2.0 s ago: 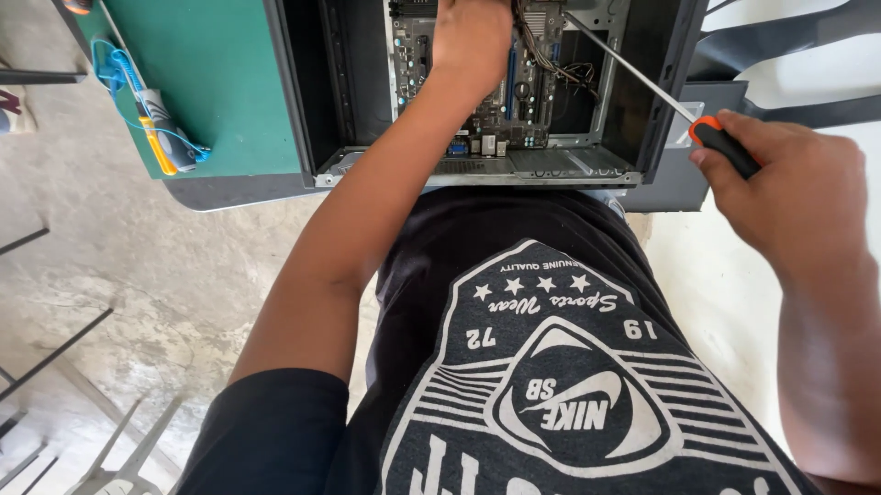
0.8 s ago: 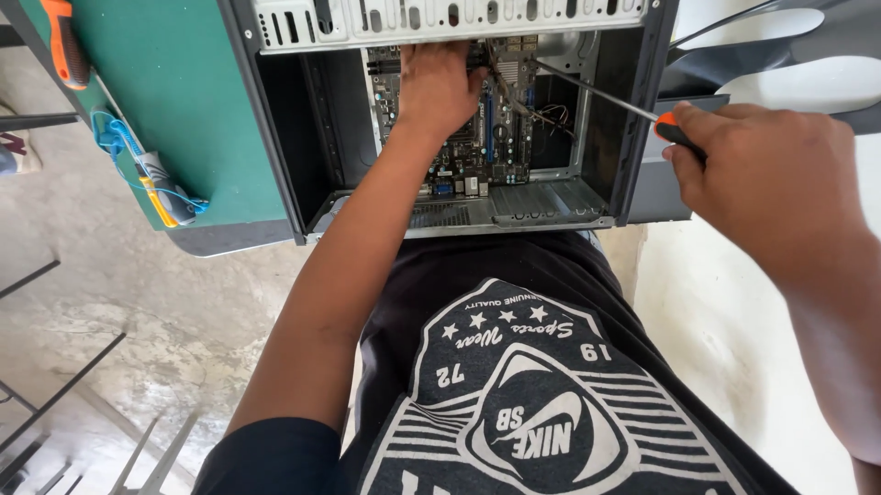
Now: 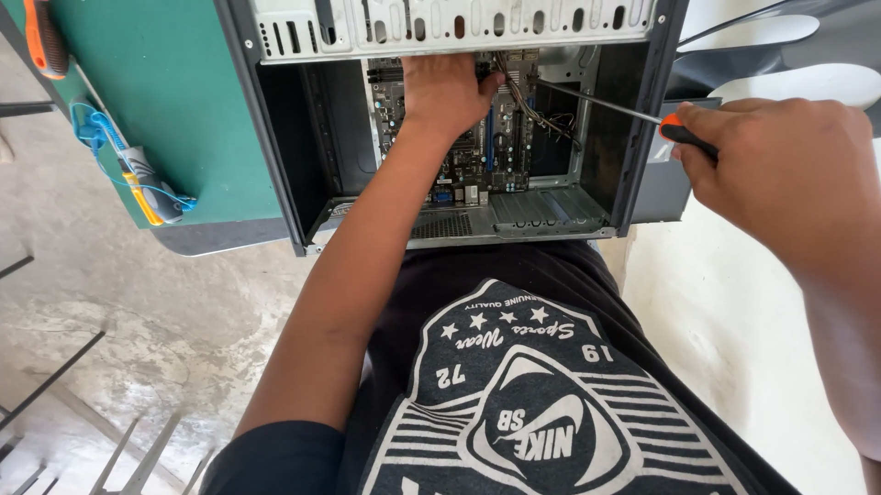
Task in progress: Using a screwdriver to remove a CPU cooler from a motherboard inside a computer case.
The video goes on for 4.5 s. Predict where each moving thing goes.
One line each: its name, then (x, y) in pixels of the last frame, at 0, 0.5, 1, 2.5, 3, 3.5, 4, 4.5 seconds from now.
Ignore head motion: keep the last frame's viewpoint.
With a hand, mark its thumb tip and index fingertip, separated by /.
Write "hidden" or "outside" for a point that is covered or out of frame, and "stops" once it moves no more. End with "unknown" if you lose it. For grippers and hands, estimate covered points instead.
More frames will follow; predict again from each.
long screwdriver with black and orange handle: (650, 120) (646, 118) (662, 123) (634, 175) (641, 178) (627, 178) (623, 212) (586, 208)
small metal screw: hidden hidden hidden (490, 99) (487, 109) (474, 94) (482, 116) (462, 98)
left hand: (503, 73)/(459, 76) (493, 76)/(461, 84) (478, 42)/(489, 54) (490, 109)/(490, 90) (486, 117)/(486, 102) (471, 107)/(466, 92) (485, 129)/(479, 116) (454, 92)/(452, 68)
right hand: (691, 145)/(689, 111) (684, 147)/(683, 110) (709, 157)/(714, 114) (673, 208)/(681, 184) (681, 206)/(693, 186) (671, 219)/(688, 188) (674, 251)/(657, 228) (634, 250)/(616, 230)

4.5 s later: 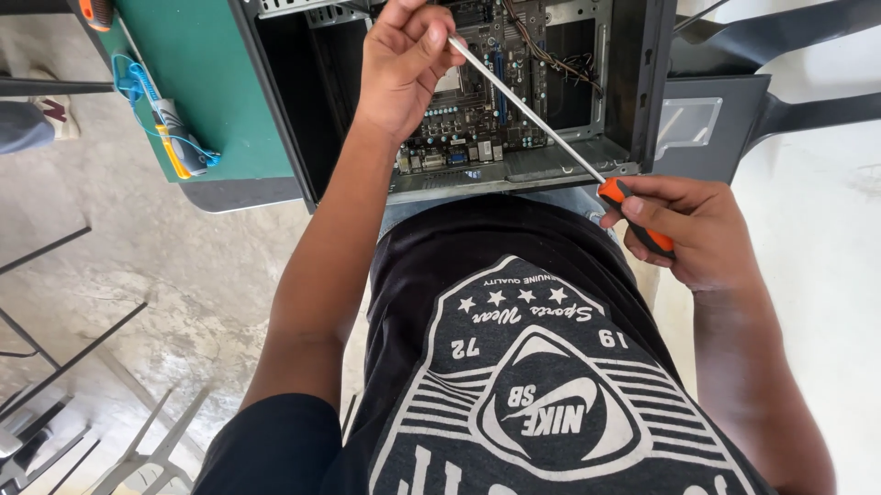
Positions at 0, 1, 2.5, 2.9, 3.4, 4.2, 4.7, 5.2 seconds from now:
long screwdriver with black and orange handle: (581, 159) (597, 130) (619, 79) (618, 75) (615, 68) (614, 65) (615, 74) (587, 101)
small metal screw: (450, 37) (479, 26) hidden hidden hidden hidden (471, 18) (441, 30)
left hand: (442, 29)/(440, 5) (437, 56)/(441, 27) (459, 9)/outside (458, 10)/outside (455, 14)/outside (449, 20)/(477, 8) (437, 37)/(467, 27) (436, 27)/(447, 37)
right hand: (630, 204)/(613, 184) (645, 180)/(642, 155) (658, 103)/(667, 76) (658, 99)/(666, 72) (652, 89)/(661, 66) (652, 86)/(663, 60) (661, 109)/(669, 74) (639, 152)/(648, 107)

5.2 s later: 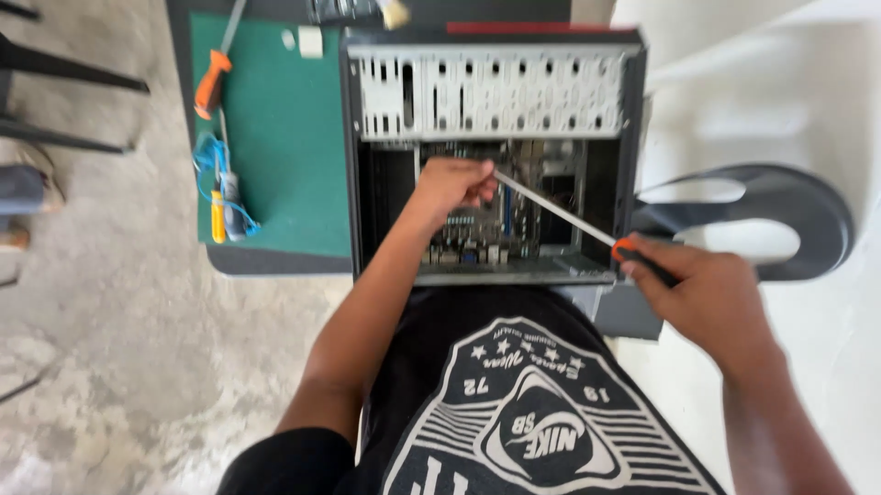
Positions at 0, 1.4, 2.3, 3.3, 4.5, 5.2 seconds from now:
long screwdriver with black and orange handle: (595, 232) (563, 274) (561, 246) (565, 237) (567, 216) (557, 167)
left hand: (491, 169)/(494, 176) (492, 171)/(509, 178) (535, 181)/(534, 177) (535, 187)/(528, 188) (530, 180)/(527, 182) (492, 180)/(498, 173)
right hand: (632, 270)/(635, 242) (587, 307)/(575, 291) (567, 295)/(581, 277) (575, 269)/(584, 249) (587, 244)/(591, 221) (579, 185)/(583, 170)

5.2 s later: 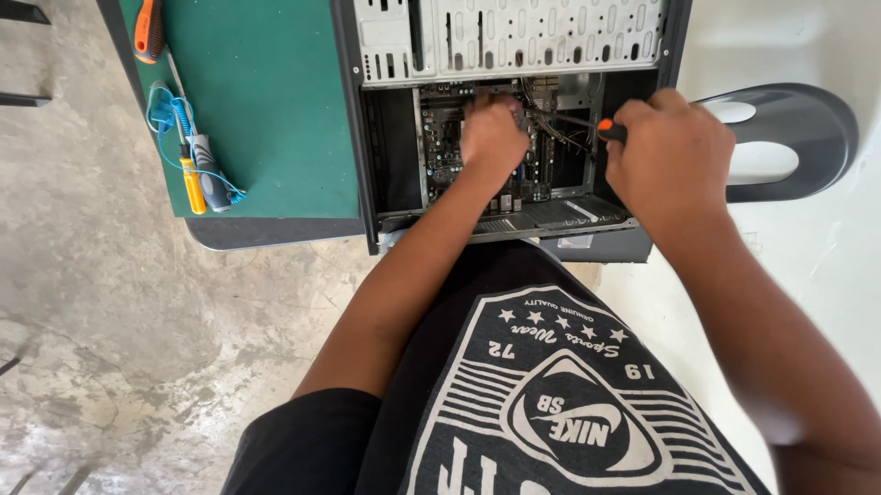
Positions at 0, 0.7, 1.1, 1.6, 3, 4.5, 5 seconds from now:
long screwdriver with black and orange handle: (592, 125) (576, 90) (576, 99) (570, 103) hidden (538, 229) (523, 265)
left hand: (504, 132)/(510, 123) (505, 120)/(511, 100) (527, 120)/(534, 95) (527, 112)/(540, 119) (442, 143)/(451, 133) outside unknown
right hand: (617, 145)/(622, 127) (619, 117)/(615, 100) (617, 108)/(619, 114) (583, 124)/(596, 120) (601, 128)/(596, 135) (577, 272)/(546, 280) (531, 324)/(509, 323)

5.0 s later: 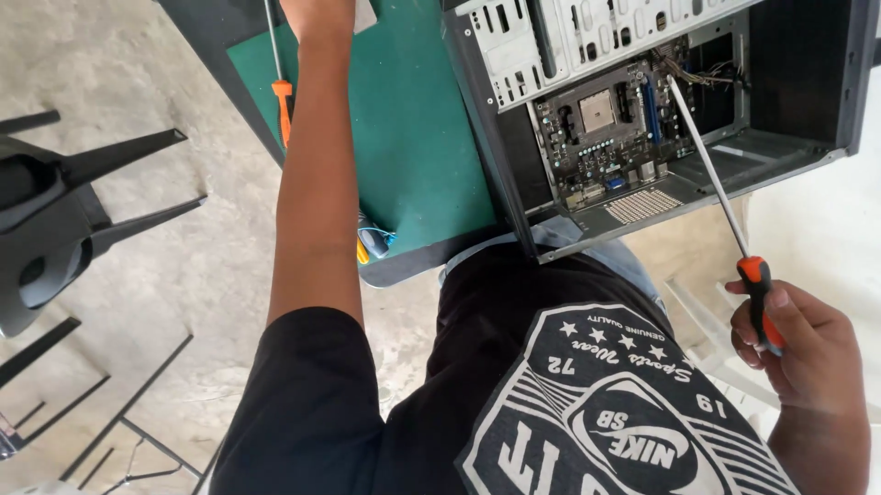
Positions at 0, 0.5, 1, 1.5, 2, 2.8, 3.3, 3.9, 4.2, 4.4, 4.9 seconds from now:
long screwdriver with black and orange handle: (732, 224) (741, 221) (662, 215) (704, 227) (695, 217) outside (860, 122) (880, 172) (855, 167) (849, 167) (842, 168)
small metal screw: hidden hidden (535, 126) (581, 214) (545, 184) (661, 94) (722, 47) (749, 137) hidden hidden hidden
right hand: (772, 288)/(730, 289) (768, 291)/(740, 281) (742, 258)/(721, 236) (784, 250)/(768, 224) (771, 243)/(755, 235) outside outside outside outside outside outside

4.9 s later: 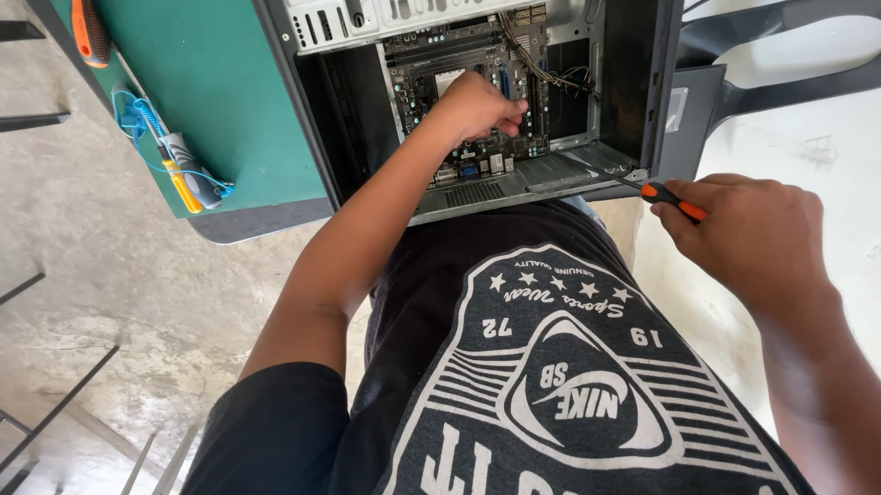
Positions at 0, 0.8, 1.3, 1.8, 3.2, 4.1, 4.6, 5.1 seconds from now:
long screwdriver with black and orange handle: (636, 186) (631, 183) (616, 196) (620, 200) (607, 192) (606, 197) (660, 164) (435, 141)
left hand: (529, 109)/(517, 122) (590, 197)/(609, 162) (603, 177)/(628, 178) (617, 186)/(619, 195) (605, 177)/(631, 142) (338, 246)/(327, 218) (171, 222)/(169, 194) (118, 187)/(133, 161)
right hand: (663, 202)/(673, 192) (641, 172)/(666, 238) (671, 214)/(642, 192) (642, 217)/(638, 192) (612, 220)/(628, 187) (613, 208)/(648, 215) (651, 156)/(671, 165) (416, 203)/(441, 176)

